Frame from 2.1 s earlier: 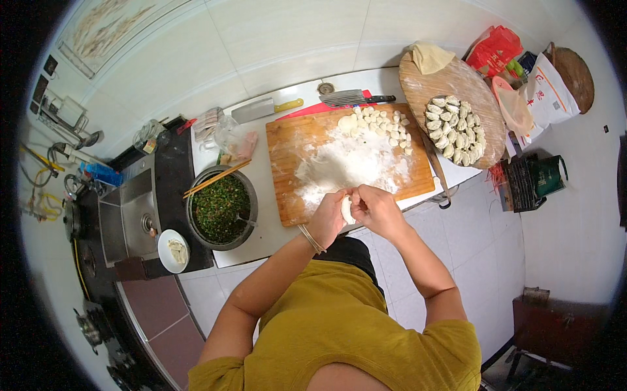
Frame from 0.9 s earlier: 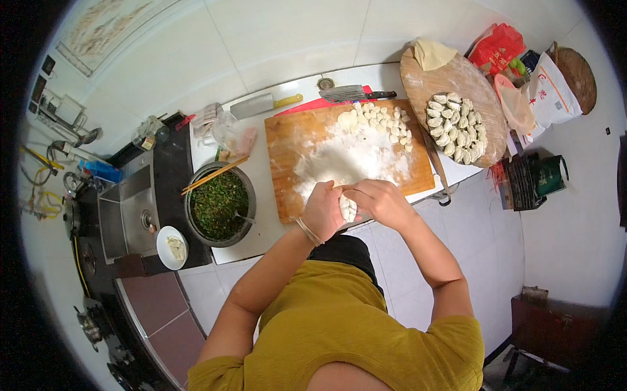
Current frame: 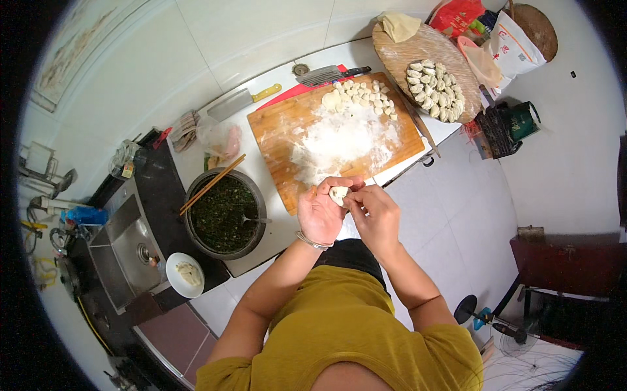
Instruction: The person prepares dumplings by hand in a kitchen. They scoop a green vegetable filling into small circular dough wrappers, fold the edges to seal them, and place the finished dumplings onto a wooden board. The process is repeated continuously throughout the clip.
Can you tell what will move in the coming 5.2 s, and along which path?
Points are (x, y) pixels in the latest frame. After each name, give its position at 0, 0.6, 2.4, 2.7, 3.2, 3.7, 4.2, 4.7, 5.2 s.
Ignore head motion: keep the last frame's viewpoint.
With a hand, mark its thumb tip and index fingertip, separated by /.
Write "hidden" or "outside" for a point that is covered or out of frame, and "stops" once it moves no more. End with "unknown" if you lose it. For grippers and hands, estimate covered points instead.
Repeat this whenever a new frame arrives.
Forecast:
pleated white dumpling: (338, 195) (339, 189) (408, 134) (423, 132) (433, 136) (432, 131) (431, 132) (432, 133) (426, 87)
left hand: (308, 184)/(347, 183) (317, 177)/(349, 171) (413, 100)/(425, 107) (414, 74)/(411, 80) (420, 72)/(411, 77) (420, 73)/(413, 77) (422, 66)/(412, 75) (419, 58)/(411, 72) (416, 60)/(408, 72)
right hand: (350, 203)/(354, 197) (353, 190)/(353, 182) (428, 125)/(429, 117) (438, 117)/(436, 112) (446, 119)/(445, 116) (444, 114)/(444, 111) (444, 115)/(444, 112) (444, 115)/(444, 112) (438, 76)/(440, 73)

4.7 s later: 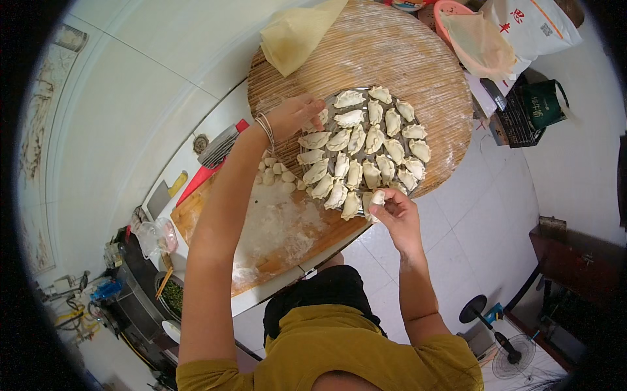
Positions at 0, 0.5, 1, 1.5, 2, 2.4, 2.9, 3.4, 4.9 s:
pleated white dumpling: (377, 200) (367, 126) (385, 83) (390, 93) (350, 82) (346, 94) stops
round dough wrapper: (228, 185) (228, 185) (228, 185) (228, 185) (228, 185) (228, 185) (228, 185) (228, 185) (227, 259)
pleated white dumpling: (349, 99) (349, 99) (353, 98) (354, 98) (342, 106) (337, 106) (332, 108) stops
left hand: (322, 104)/(319, 126) (316, 110)/(314, 126) (348, 103)/(353, 87) (346, 108)/(355, 91) (333, 114)/(344, 101) (322, 106)/(327, 92) (330, 102)/(334, 83) (220, 229)/(219, 219) (231, 254)/(231, 243)
right hand: (371, 207)/(376, 196) (359, 136)/(366, 123) (377, 91)/(382, 83) (385, 102)/(391, 92) (356, 90)/(352, 76) (352, 96)/(350, 88) (412, 99)/(414, 95) (304, 240)/(303, 231) (264, 245)/(264, 251)

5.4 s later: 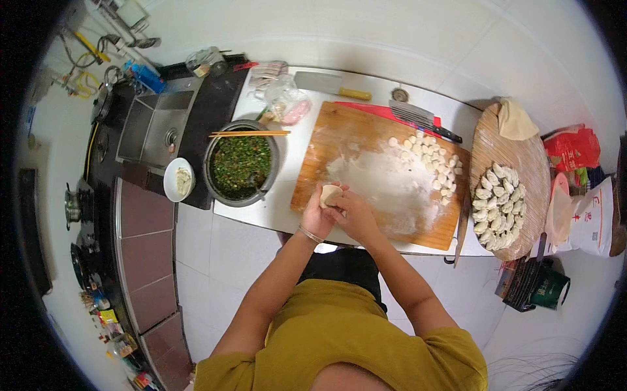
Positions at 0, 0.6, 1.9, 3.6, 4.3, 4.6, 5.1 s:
round dough wrapper: (331, 195) (213, 207) (209, 195) (206, 178) stops
metal spoon: hidden (259, 184) (257, 191) (229, 181) (232, 175) (234, 175) (225, 185)
left hand: (316, 184)/(339, 183) (220, 200)/(230, 202) (211, 184)/(227, 186) (208, 158)/(233, 164) (207, 159)/(229, 163) stops
right hand: (331, 209)/(333, 202) (269, 194)/(270, 188) (267, 191)/(266, 193) (251, 199)/(240, 189) (246, 194)/(239, 188) (246, 197)/(240, 188) (244, 204)/(232, 192)

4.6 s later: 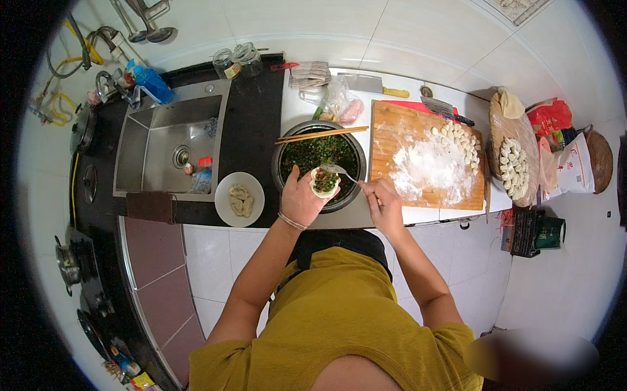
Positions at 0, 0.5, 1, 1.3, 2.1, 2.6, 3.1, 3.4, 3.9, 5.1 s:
round dough wrapper: (324, 182) (324, 181) (321, 178) (316, 177) (309, 176) (313, 176) (311, 177) (310, 178) (309, 179) (313, 182)
metal spoon: (347, 175) (338, 188) (338, 184) (336, 187) (343, 180) (349, 180) (340, 185) (343, 182) (345, 181) (328, 192)
left hand: (293, 166)/(329, 165) (294, 166)/(328, 165) (289, 166)/(322, 161) (282, 170)/(317, 160) (276, 169)/(309, 160) (282, 166)/(315, 161) (279, 167)/(311, 162) (278, 167)/(311, 162) (279, 168)/(310, 163) (282, 167)/(317, 166)
right hand: (367, 194)/(361, 186) (364, 202)/(355, 192) (361, 206)/(354, 195) (353, 208)/(350, 198) (364, 198)/(363, 197) (370, 201)/(366, 194) (365, 203)/(359, 195) (367, 200)/(361, 193) (366, 198)/(360, 191) (353, 202)/(346, 196)

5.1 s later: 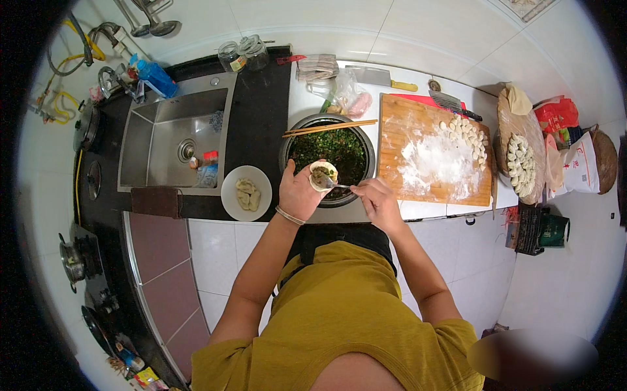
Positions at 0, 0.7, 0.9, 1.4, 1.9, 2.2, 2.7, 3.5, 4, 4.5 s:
round dough wrapper: (322, 176) (325, 174) (325, 174) (314, 178) (319, 176) (328, 177) (329, 182) stops
metal spoon: (338, 186) (349, 177) (346, 178) (343, 177) (350, 172) (354, 169) (362, 163) stops
left hand: (291, 160)/(326, 160) (289, 158)/(329, 157) (289, 159)/(328, 157) (307, 171)/(314, 166) (306, 169)/(320, 163) (315, 170)/(328, 164) (331, 177)/(335, 174) (331, 179)/(338, 178) (337, 198)/(338, 182) (331, 187)/(338, 173)
right hand: (362, 196)/(355, 190) (367, 191)/(365, 184) (368, 189)/(364, 183) (359, 187)/(355, 185) (344, 198)/(341, 188) (339, 199)/(334, 189) (340, 201)/(336, 193) (340, 188)/(339, 183) (338, 186)/(340, 176) (342, 180)/(340, 175)

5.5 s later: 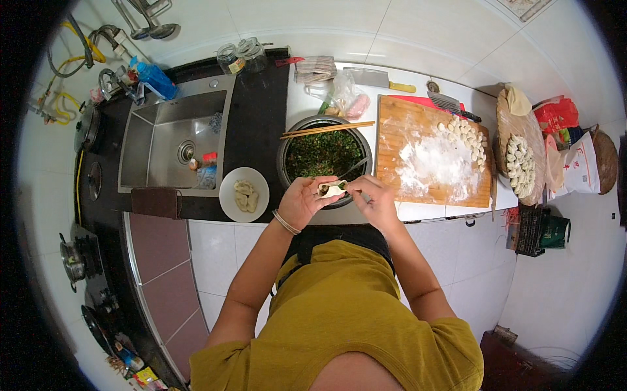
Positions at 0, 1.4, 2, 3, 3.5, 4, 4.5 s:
round dough wrapper: (332, 189) (388, 194) (417, 195) (439, 184) (441, 186) (439, 191) (437, 194)
left hand: (308, 177)/(329, 180) (369, 178)/(386, 184) (404, 179)/(418, 185) (422, 171)/(441, 173) (425, 170)/(443, 174) (430, 181)/(442, 179) (428, 179)/(439, 179)
right hand: (349, 193)/(352, 188) (404, 199)/(407, 194) (430, 199)/(433, 194) (448, 191)/(447, 189) stops

